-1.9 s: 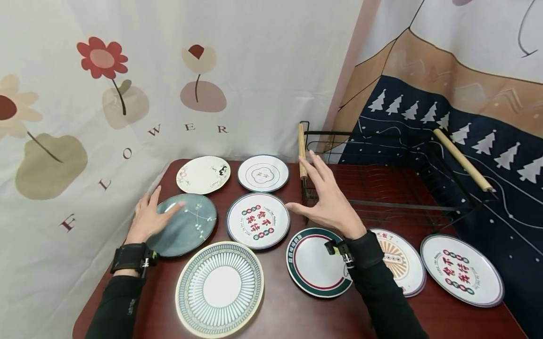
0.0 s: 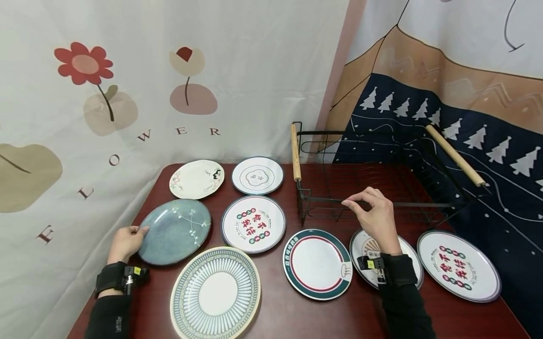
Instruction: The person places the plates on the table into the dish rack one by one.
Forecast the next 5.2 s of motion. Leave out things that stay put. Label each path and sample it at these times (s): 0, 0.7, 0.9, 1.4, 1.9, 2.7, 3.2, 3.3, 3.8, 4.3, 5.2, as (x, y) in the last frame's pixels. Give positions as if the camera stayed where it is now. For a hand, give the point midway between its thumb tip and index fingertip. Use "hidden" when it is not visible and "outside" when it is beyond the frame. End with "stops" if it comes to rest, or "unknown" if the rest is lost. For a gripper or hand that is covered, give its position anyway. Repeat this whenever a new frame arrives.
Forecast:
blue-green plate with white blossoms: (174, 232) (173, 232) (173, 233) (173, 234) (172, 233) (180, 216) (195, 205) (197, 204) (213, 200) (231, 193) (265, 188)
left hand: (141, 228) (139, 230) (140, 231) (142, 236) (142, 239) (146, 219) (158, 207) (160, 205) (175, 200) (191, 191) (225, 182)
right hand: (349, 203) (348, 203) (348, 203) (349, 204) (348, 204) (349, 204) (348, 204) (349, 204) (349, 205) (349, 205) (338, 182)

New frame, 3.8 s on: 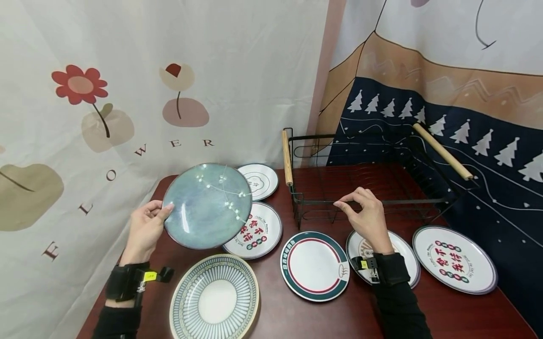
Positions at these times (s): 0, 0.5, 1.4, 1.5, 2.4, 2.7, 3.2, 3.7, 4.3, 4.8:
blue-green plate with white blossoms: (207, 206) (224, 198) (256, 191) (260, 191) (280, 200) (287, 198) (305, 177) (332, 154) (357, 138) (369, 135)
left hand: (171, 208) (186, 199) (218, 188) (223, 187) (243, 193) (249, 192) (250, 189) (270, 195) (297, 191) (305, 194)
right hand: (341, 205) (341, 204) (327, 182) (320, 184) (320, 198) (328, 193) (348, 178) (373, 159) (398, 144) (407, 135)

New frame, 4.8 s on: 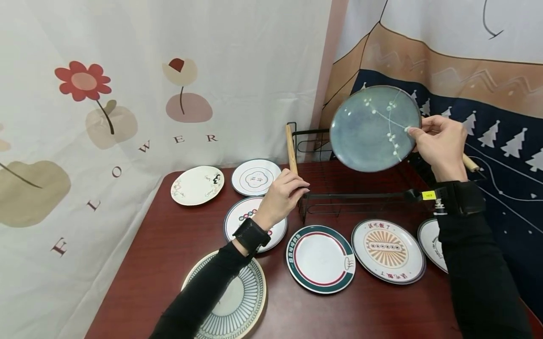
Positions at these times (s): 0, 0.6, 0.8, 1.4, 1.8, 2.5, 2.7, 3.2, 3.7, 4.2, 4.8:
right hand: (414, 127) (415, 115) (414, 109) (404, 104) (404, 103) (394, 110) (392, 111) (391, 112) (389, 117) (388, 117) (394, 116)

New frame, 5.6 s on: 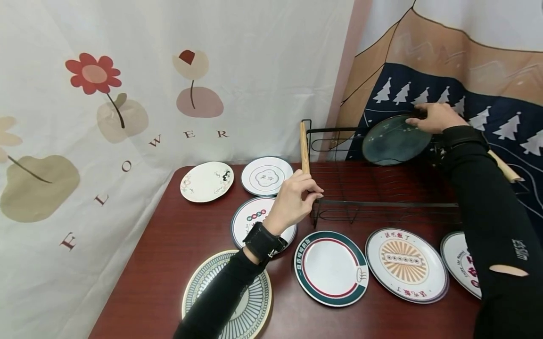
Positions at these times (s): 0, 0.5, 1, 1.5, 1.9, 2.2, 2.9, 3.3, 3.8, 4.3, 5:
left hand: (324, 194) (324, 195) (323, 195) (323, 194) (324, 194) (324, 194) (324, 195) (324, 195) (324, 195) (324, 195) (305, 168)
right hand: (415, 110) (412, 106) (403, 109) (393, 122) (392, 138) (384, 159) (361, 191) (362, 200) (365, 207) stops

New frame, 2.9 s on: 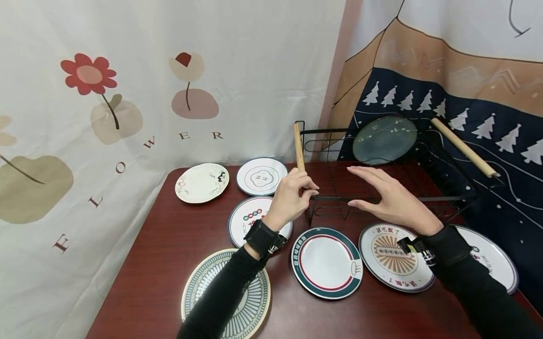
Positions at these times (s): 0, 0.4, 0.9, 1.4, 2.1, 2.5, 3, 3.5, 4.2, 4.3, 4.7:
left hand: (320, 191) (320, 191) (320, 191) (320, 191) (302, 165) (261, 150) (219, 148) (191, 159) (176, 187) (176, 191) (177, 199)
right hand: (355, 187) (356, 196) (358, 202) stops

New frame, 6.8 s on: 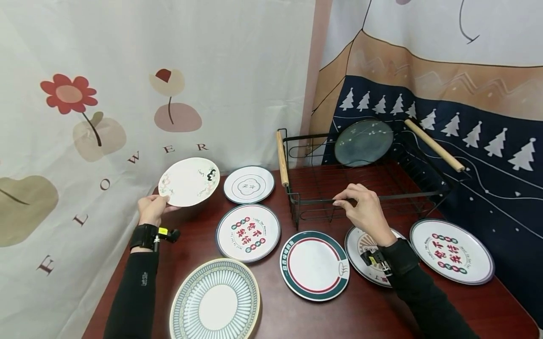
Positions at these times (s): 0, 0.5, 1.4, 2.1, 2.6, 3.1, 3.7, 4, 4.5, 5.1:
cream plate with cartoon decorations: (189, 182) (198, 172) (219, 162) (237, 160) (254, 160) (273, 164) (284, 170) (289, 171) (304, 155) (335, 134)
left hand: (168, 199) (174, 188) (192, 174) (208, 170) (220, 169) (238, 170) (249, 172) (255, 174) (267, 173) (292, 187)
right hand: (337, 202) (338, 202) (338, 201) (338, 201) (336, 189) (324, 161) (321, 164) (325, 166) (341, 152) (373, 130)

